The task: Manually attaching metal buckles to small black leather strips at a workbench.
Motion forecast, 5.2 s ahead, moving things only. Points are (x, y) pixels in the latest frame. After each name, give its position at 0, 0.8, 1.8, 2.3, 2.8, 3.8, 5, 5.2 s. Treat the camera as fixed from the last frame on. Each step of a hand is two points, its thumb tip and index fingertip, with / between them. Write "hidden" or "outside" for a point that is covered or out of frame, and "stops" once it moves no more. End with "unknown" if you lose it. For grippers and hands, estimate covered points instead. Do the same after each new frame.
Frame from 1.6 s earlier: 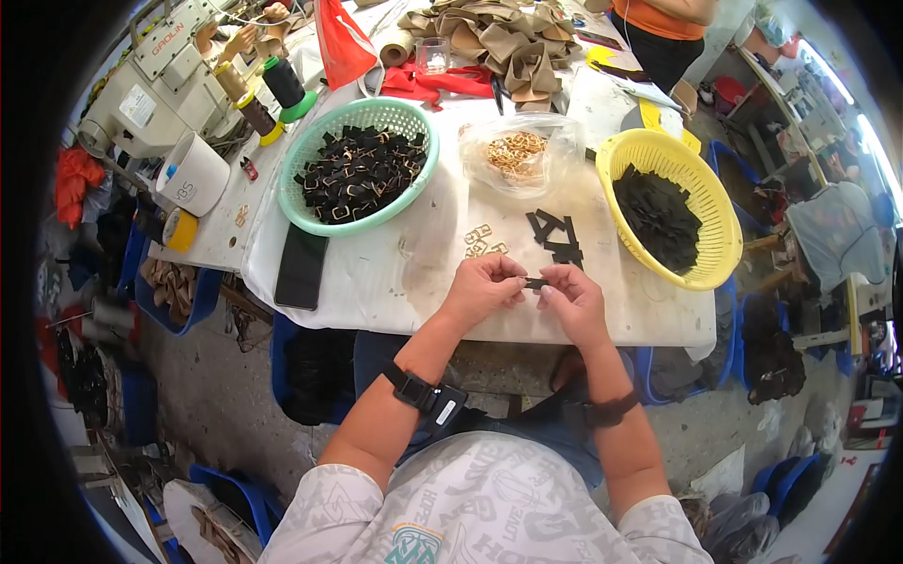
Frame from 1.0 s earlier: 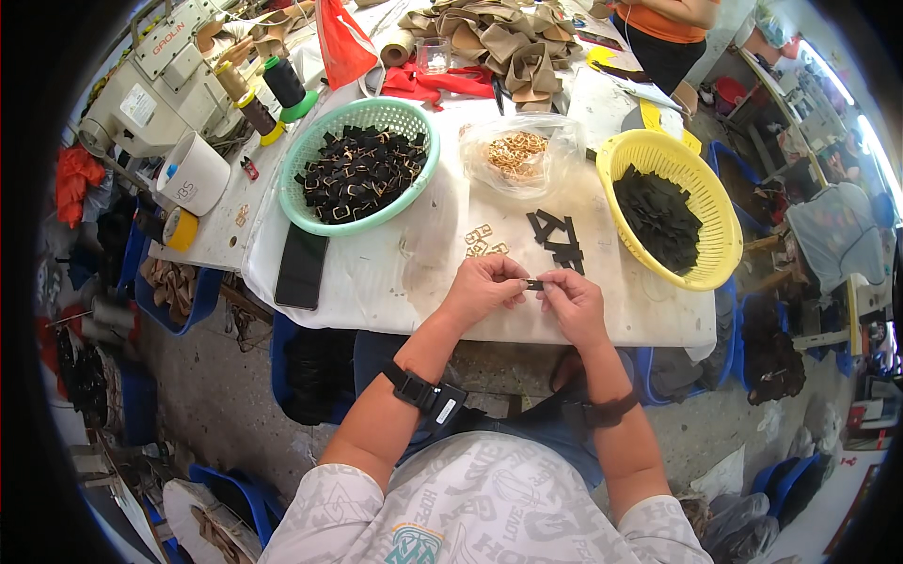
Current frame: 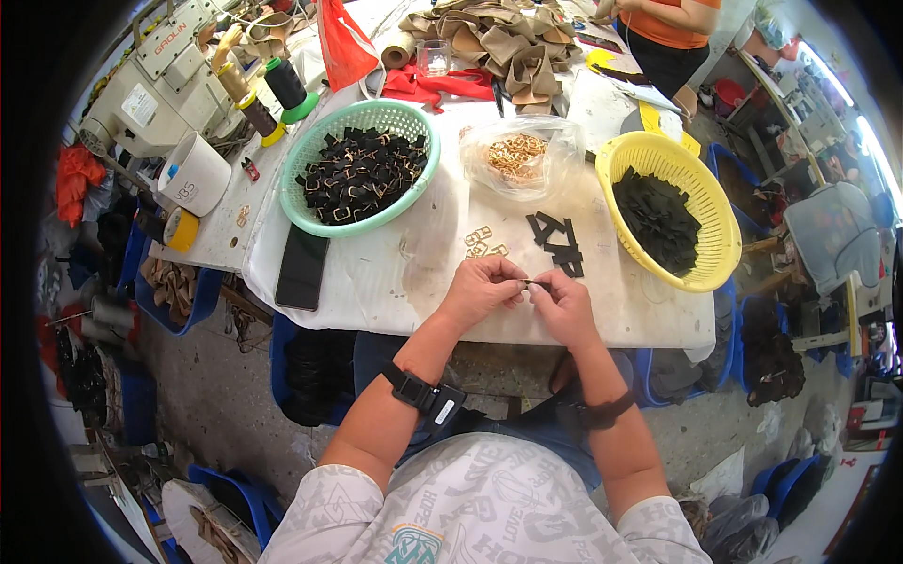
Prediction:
right hand: (533, 289)/(532, 286) (533, 292)/(533, 291) (547, 280)/(542, 271) (530, 286)/(527, 285) (530, 284)/(529, 286) (542, 276)/(533, 277) (535, 286)/(535, 287) (534, 287)/(537, 286)

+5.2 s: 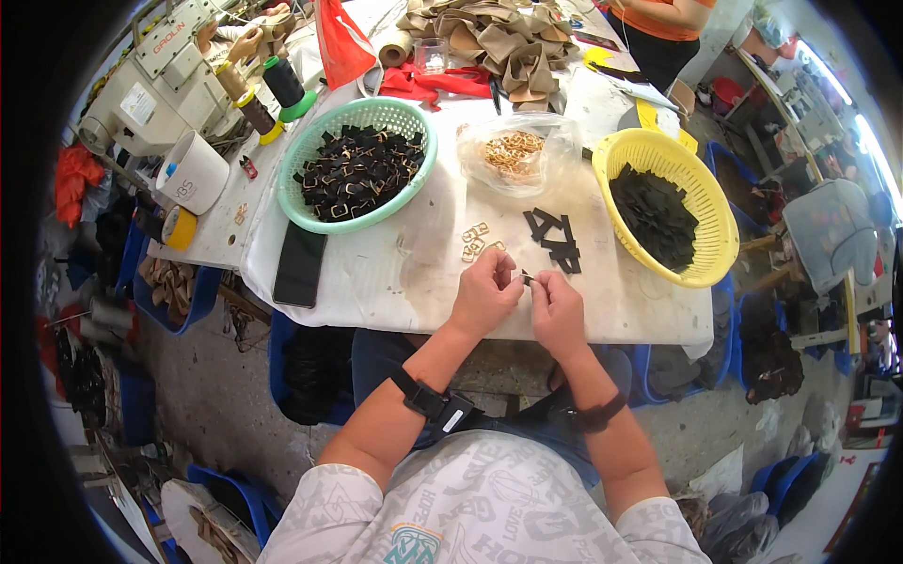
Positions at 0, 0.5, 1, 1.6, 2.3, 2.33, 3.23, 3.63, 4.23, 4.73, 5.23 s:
small black leather strip: (529, 279) (534, 276) (534, 280) (534, 283) (530, 286) (529, 286) (527, 288) (525, 284) (521, 278) (506, 292) (520, 295)
left hand: (515, 278)/(512, 273) (522, 277)/(522, 271) (522, 280)/(526, 274) (521, 284)/(527, 277) (522, 288)/(526, 286) (522, 288)/(525, 286) (527, 291)/(527, 290) (526, 285)/(526, 291) (516, 281)/(520, 284) (502, 290)/(501, 296) (510, 295)/(514, 300)
right hand: (535, 283)/(537, 283) (544, 275)/(540, 278) (544, 278)/(541, 282) (544, 281)/(539, 283) (537, 283)/(536, 286) (537, 282)/(536, 285) (536, 289)/(543, 286) (532, 281)/(536, 280) (515, 289)/(526, 277) (496, 295)/(520, 293) (507, 293)/(527, 300)

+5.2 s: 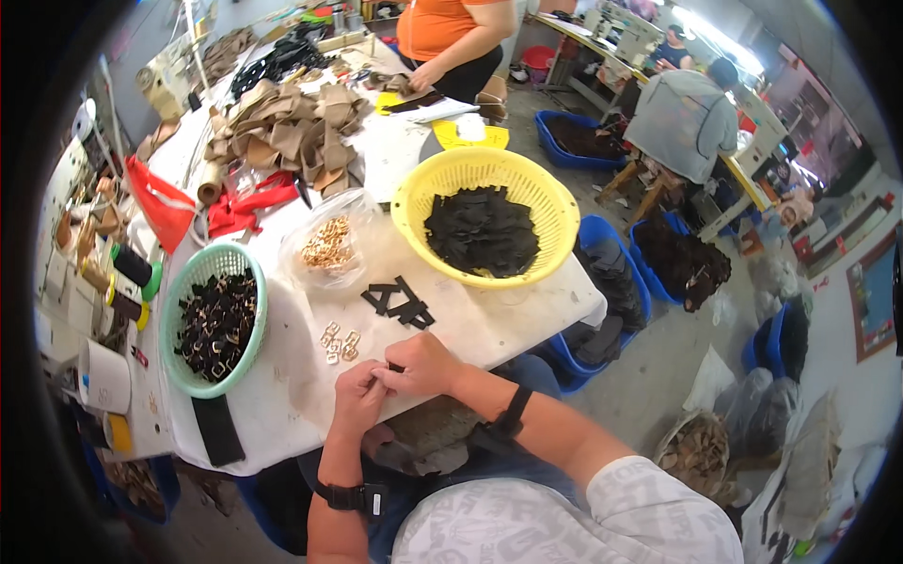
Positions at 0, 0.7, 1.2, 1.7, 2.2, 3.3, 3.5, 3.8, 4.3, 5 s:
small black leather strip: (394, 368) (415, 368) (412, 366) (396, 363) stops
gold metal buckle: hidden (414, 370) (410, 367) (395, 364) stops
right hand: (380, 374)/(402, 369) (398, 376)/(420, 369) (394, 371)/(420, 366) (407, 361)/(404, 361) (409, 363)/(403, 361) (401, 350)/(401, 355) (404, 355)/(400, 354) (404, 359)/(402, 357) (395, 377)/(399, 361) (394, 374)/(406, 366)

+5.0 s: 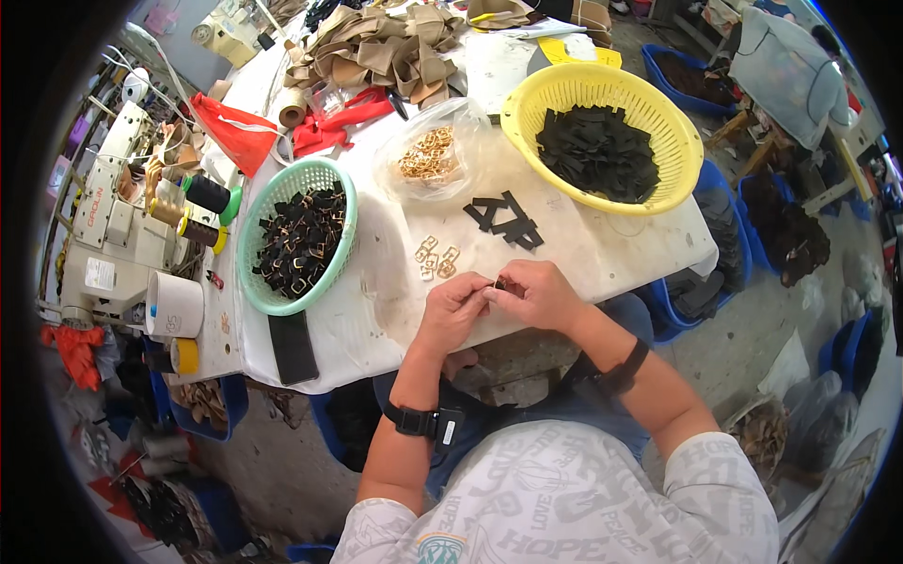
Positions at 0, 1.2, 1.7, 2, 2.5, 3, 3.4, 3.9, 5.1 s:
small black leather strip: (499, 285) (499, 282) (502, 284) (422, 267) (305, 243) hidden hidden hidden hidden
gold metal buckle: (497, 285) (501, 282) (500, 285) (421, 267) (306, 241) hidden hidden hidden hidden
left hand: (490, 290)/(495, 289) (489, 287)/(494, 296) (490, 286)/(494, 294) (500, 282)/(503, 278) (300, 240)/(300, 236) (608, 362)/(610, 350) (715, 426)/(703, 409) (707, 425)/(697, 405) (669, 422)/(677, 405)
right hand: (492, 296)/(506, 289) (517, 264)/(513, 286) (508, 275)/(510, 279) (509, 277)/(513, 279) (493, 283)/(507, 283) (445, 359)/(453, 348) (440, 363)/(446, 351) (440, 362)/(446, 350) (426, 361)/(429, 351)

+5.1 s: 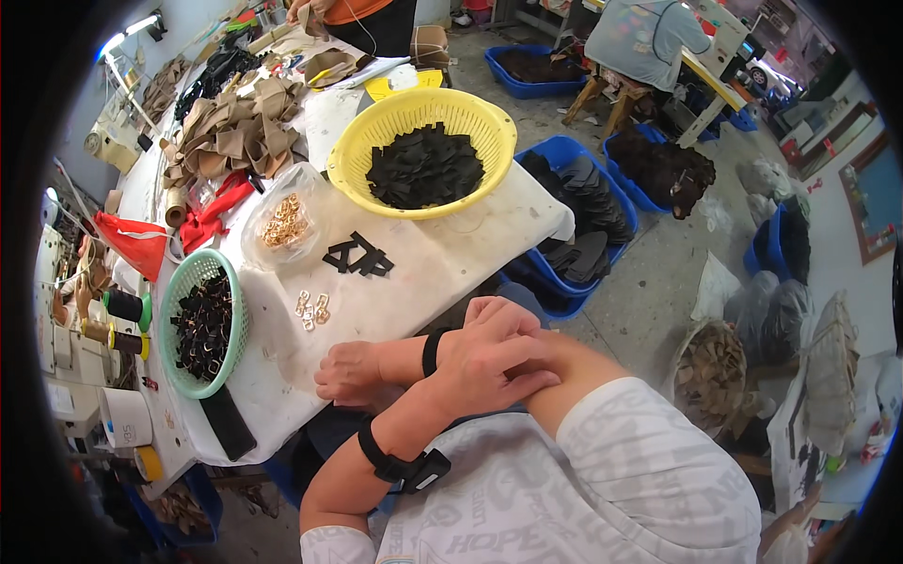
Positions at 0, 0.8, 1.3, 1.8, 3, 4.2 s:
left hand: (551, 379)/(545, 360) (551, 384)/(547, 372) (550, 382)/(544, 376) (550, 383)/(552, 369) (562, 383)/(569, 366) (283, 235)/(289, 225)
right hand: (337, 401)/(337, 391) (337, 404)/(337, 392) (337, 401)/(337, 390) (337, 401)/(337, 390) (347, 400)/(345, 387) (372, 310)/(388, 304)

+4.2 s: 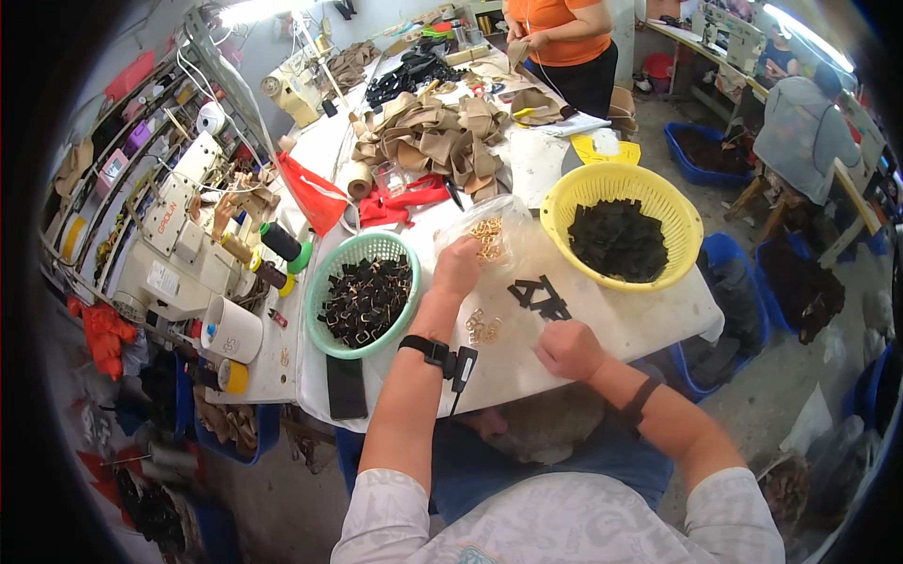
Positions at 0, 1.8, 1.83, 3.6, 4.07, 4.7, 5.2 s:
left hand: (472, 252)/(479, 245) (518, 256)/(497, 263) (512, 253)/(491, 264) (467, 332)/(465, 331) stops
right hand: (536, 349)/(552, 349) (537, 345)/(548, 347) (537, 346)/(547, 347) (553, 335)/(553, 329) stops

